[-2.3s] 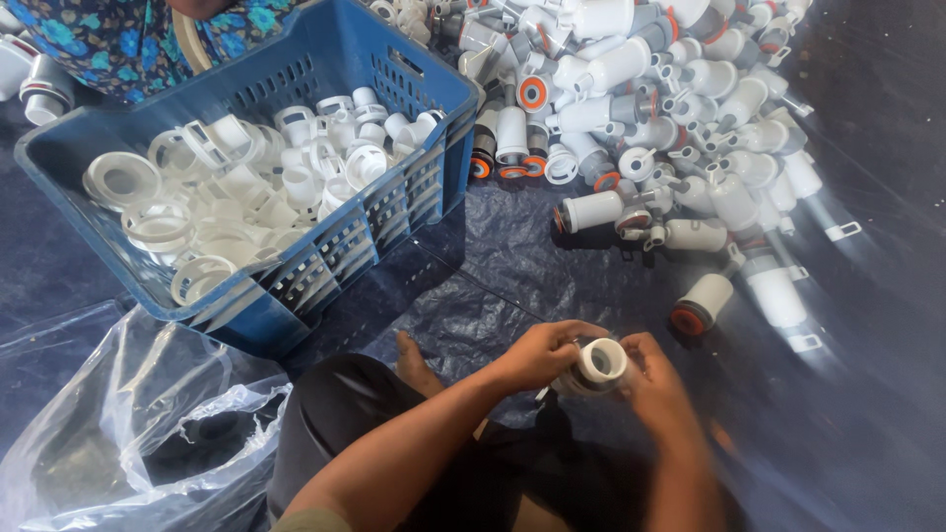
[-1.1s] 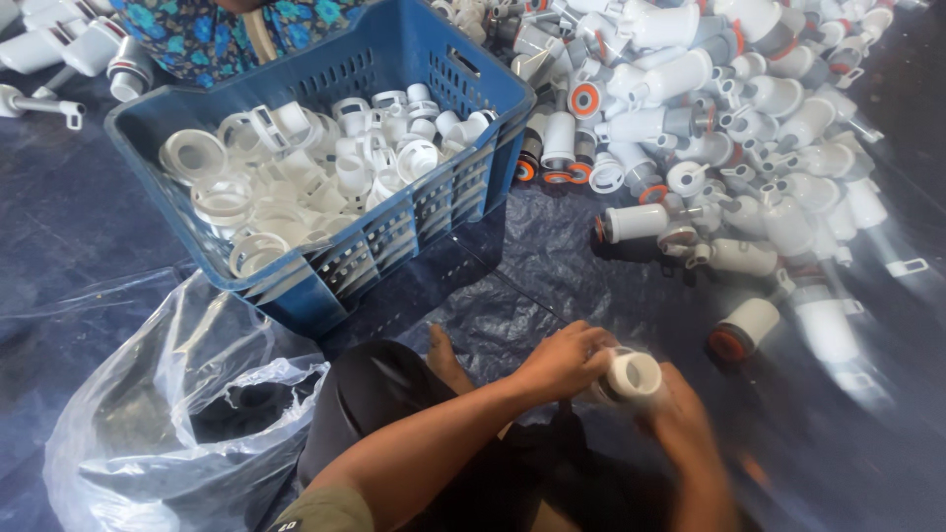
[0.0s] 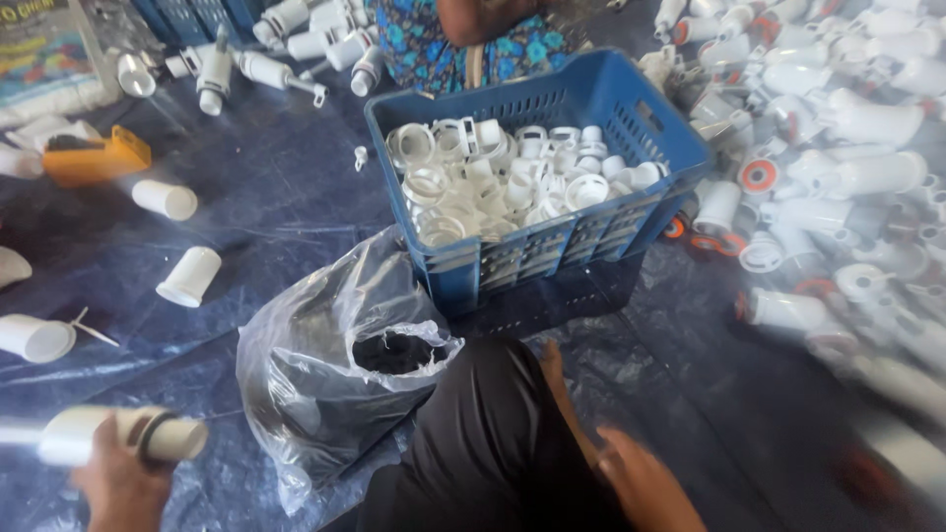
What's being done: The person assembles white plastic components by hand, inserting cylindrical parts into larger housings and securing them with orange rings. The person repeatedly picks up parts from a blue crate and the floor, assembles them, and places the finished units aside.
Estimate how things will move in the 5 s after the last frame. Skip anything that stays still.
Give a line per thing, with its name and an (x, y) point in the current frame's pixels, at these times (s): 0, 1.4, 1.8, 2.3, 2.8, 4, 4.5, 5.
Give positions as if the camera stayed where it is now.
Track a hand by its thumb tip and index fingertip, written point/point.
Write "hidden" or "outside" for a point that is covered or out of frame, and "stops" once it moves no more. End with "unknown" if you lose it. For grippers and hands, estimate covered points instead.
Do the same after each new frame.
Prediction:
white valve body with grey tube and orange ring: (786, 310) (786, 310) (783, 294) (725, 323) (703, 408) (692, 390) (695, 376) (697, 375)
white slotted base fitting: hidden hidden hidden hidden hidden (604, 293) (676, 425) (686, 426)
left hand: (132, 407)/(127, 401) (711, 303)/(725, 290) (721, 301)/(732, 299) (695, 343)/(694, 338) (690, 411)/(690, 399) (577, 282)/(594, 254) (670, 403)/(674, 392) (686, 408)/(682, 396)
right hand: (608, 463)/(605, 428) (698, 449)/(701, 431) (683, 444)/(683, 431) (693, 435)/(730, 415) (692, 450)/(707, 424) (700, 437)/(715, 427) (713, 434)/(697, 413) (707, 433)/(707, 415)

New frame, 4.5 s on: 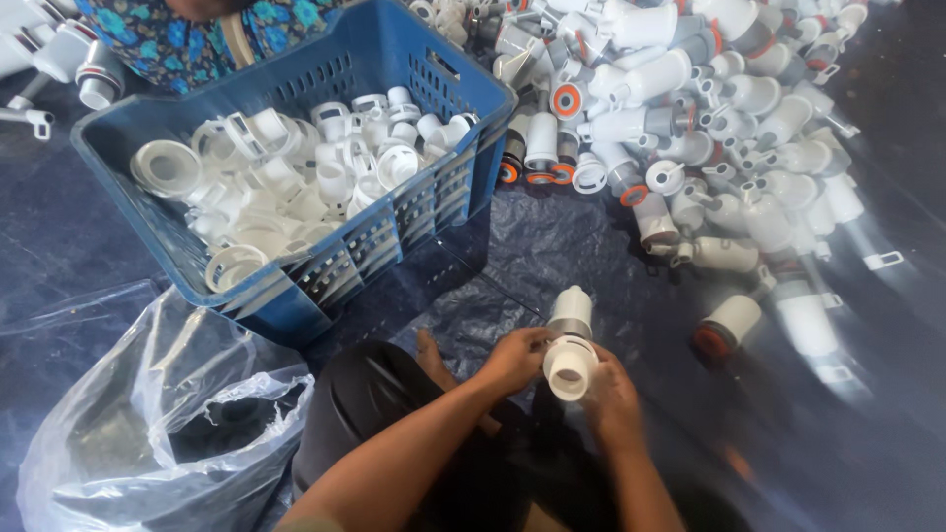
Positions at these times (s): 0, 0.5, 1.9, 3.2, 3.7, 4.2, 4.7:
white slotted base fitting: (569, 366) (577, 364) (577, 383) (573, 386) (565, 398) (574, 382) (563, 384)
left hand: (557, 349)/(560, 335) (570, 352)/(566, 338) (569, 376)/(570, 352) (572, 374)/(572, 351) (576, 383)/(565, 369) (570, 367)/(563, 350) (569, 367)/(564, 350)
right hand: (600, 362)/(584, 347) (595, 364)/(592, 346) (595, 374)/(591, 356) (587, 375)/(587, 358) (569, 375)/(574, 364) (590, 372)/(590, 360) (581, 374)/(582, 362)

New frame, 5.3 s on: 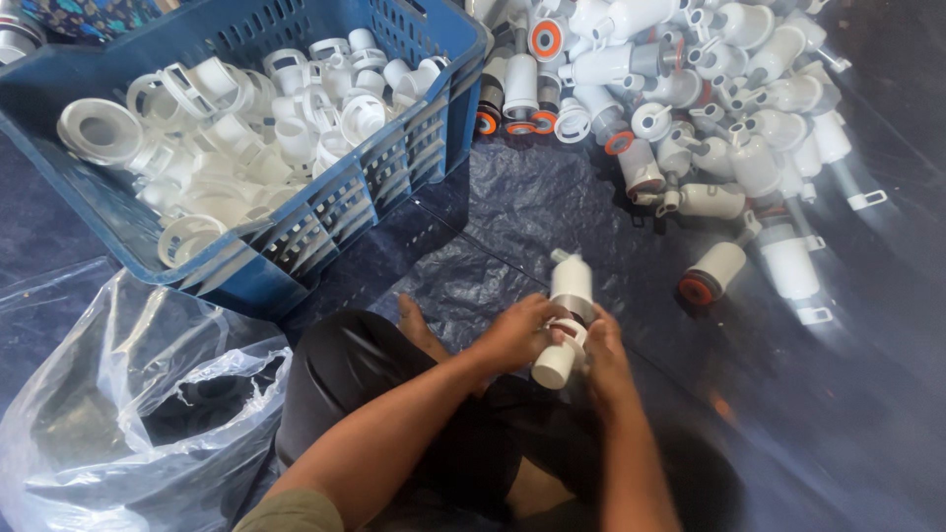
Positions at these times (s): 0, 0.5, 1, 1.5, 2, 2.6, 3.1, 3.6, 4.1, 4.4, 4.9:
white valve body with grey tube and orange ring: (571, 285) (569, 348) (560, 343) (553, 320) (543, 304) (495, 280) (543, 239) (522, 245) (544, 259) (539, 263) (546, 246)
white slotted base fitting: (559, 355) (552, 304) (543, 276) (537, 268) (522, 255) (567, 309) (582, 298) (558, 311) (554, 323) (550, 326) (556, 312)
left hand: (563, 330)/(566, 314) (545, 291)/(563, 295) (533, 268)/(549, 267) (540, 274)/(551, 269) (529, 264)/(536, 253) (520, 316)/(544, 268) (533, 287)/(557, 259) (540, 279)/(527, 226) (565, 305)/(536, 247) (564, 307)/(536, 239) (516, 250)/(537, 240)
right hand: (599, 321)/(595, 308) (544, 389)/(585, 299) (536, 368)/(569, 319) (513, 330)/(569, 284) (510, 319)/(565, 267) (555, 334)/(589, 285) (566, 318)/(595, 301) (534, 328)/(559, 304) (522, 328)/(546, 292) (514, 331)/(547, 295) (529, 331)/(540, 320)

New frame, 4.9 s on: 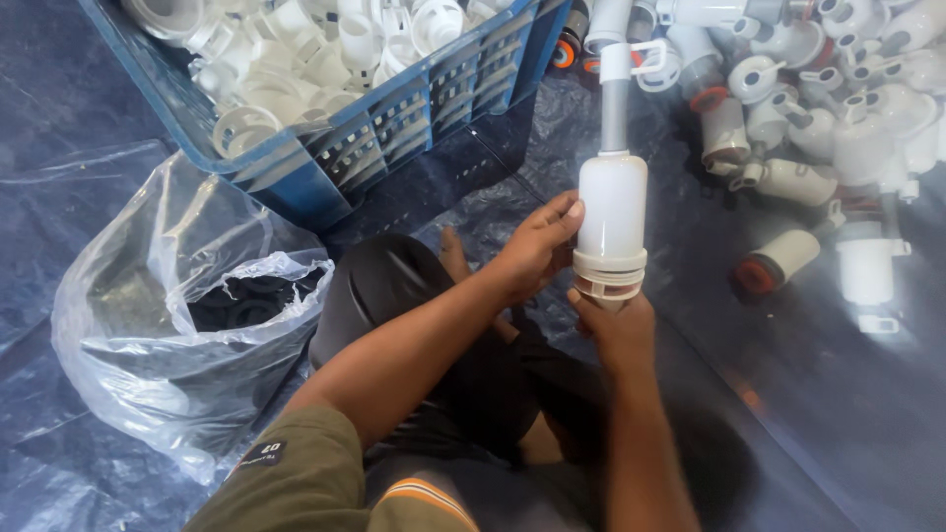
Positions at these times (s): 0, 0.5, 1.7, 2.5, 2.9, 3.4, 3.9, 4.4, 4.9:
white valve body with grey tube and orange ring: (612, 207) (603, 197) (570, 169) (581, 207) (656, 201) (637, 191) (633, 192) stops
white slotted base fitting: (609, 281) (602, 281) (586, 290) (587, 283) (644, 271) (630, 267) (626, 269) stops
left hand: (579, 206)/(602, 200) (588, 213)/(590, 188) (542, 173)/(553, 159) (562, 193)/(577, 214) (541, 190)/(565, 212) (534, 180)/(558, 201) (537, 181)/(564, 205) stops
right hand: (575, 295)/(588, 286) (568, 299)/(582, 295) (554, 308)/(570, 293) (593, 286)/(565, 292) (655, 278)/(616, 278) (638, 271)/(617, 271) (633, 271)/(606, 275) stops

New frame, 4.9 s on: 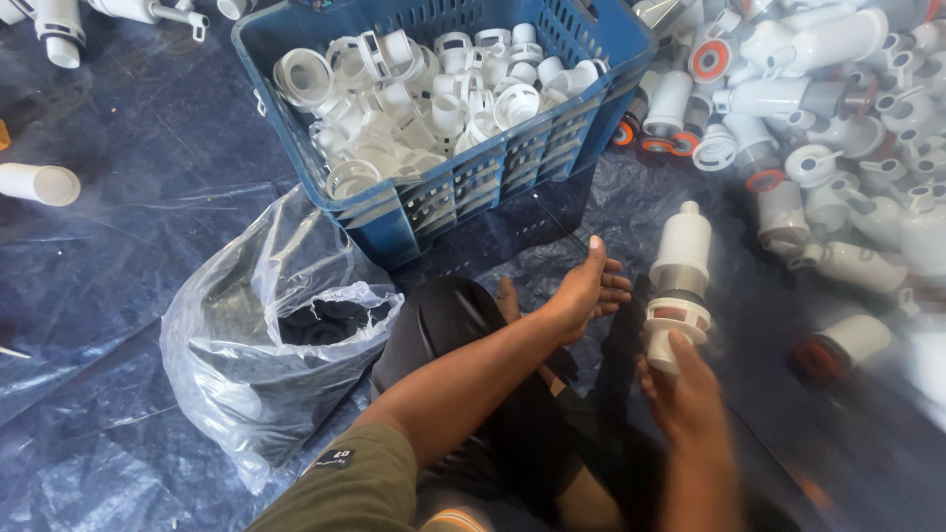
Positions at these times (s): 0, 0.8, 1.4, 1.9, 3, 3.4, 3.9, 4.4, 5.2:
white valve body with grey tube and orange ring: (681, 251) (632, 225) (634, 220) (634, 218) (656, 230) (651, 230) (646, 234) (677, 225) (709, 216)
white slotted base fitting: (673, 330) (637, 337) (638, 337) (651, 331) (659, 329) (657, 323) (654, 329) (671, 330) (693, 360)
white cup-shaped housing: (439, 51) (439, 51) (439, 51) (439, 51) (616, 68) (585, 86) (544, 88) (263, 186) hidden
left hand: (595, 240)/(621, 267) (629, 252)/(645, 254) (623, 249)/(661, 257) (595, 210)/(577, 202) (619, 131)/(587, 101) (625, 163)/(544, 69) (613, 155)/(572, 122) (245, 207)/(220, 196) (275, 279)/(248, 275)
right hand: (677, 333)/(656, 334) (622, 354)/(619, 351) (621, 355)/(621, 346) (639, 343)/(632, 340) (651, 338)/(643, 341) (649, 332)/(642, 330) (646, 337)/(638, 336) (655, 340)/(650, 337) (712, 382)/(649, 353)

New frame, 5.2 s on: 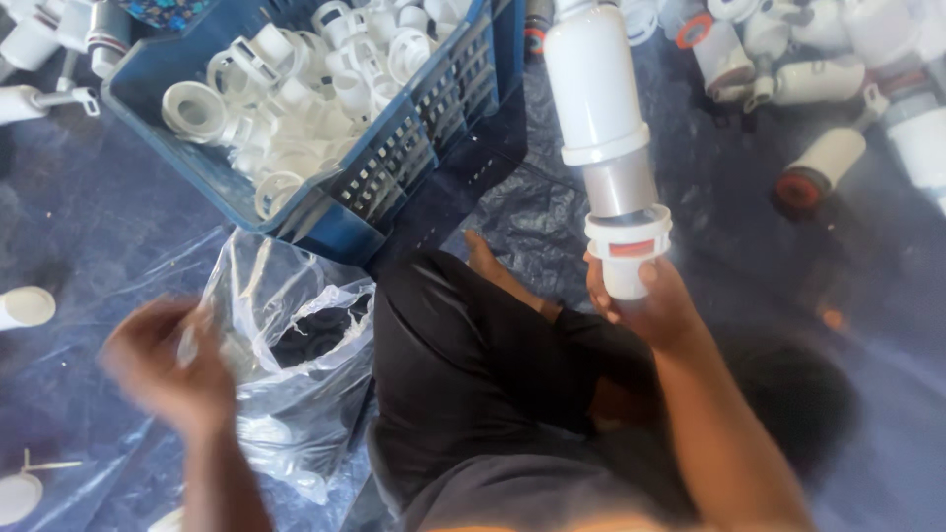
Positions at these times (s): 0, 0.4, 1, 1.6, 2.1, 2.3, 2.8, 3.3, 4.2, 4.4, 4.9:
white valve body with grey tube and orange ring: (597, 96) (601, 119) (548, 130) (543, 127) (600, 171) (609, 182) (610, 181) (609, 182) (620, 189) (627, 188) (632, 179)
left hand: (202, 313)/(170, 320) (596, 125)/(609, 108) (486, 136)/(582, 109) (514, 135)/(572, 127) (627, 200)/(607, 167) (640, 211)/(616, 173) (652, 221)/(626, 181) (651, 218)/(639, 187) (638, 232)/(662, 217) (641, 235)/(664, 220) (644, 215)/(647, 178)
right hand: (646, 266)/(590, 257) (598, 283)/(607, 248) (597, 263)/(641, 230) (592, 262)/(631, 229) (596, 264)/(627, 242) (592, 263)/(635, 242) (607, 255)/(648, 246) (609, 245)/(648, 245) (595, 283)/(597, 272) (604, 285)/(600, 271) (601, 267)/(600, 257)

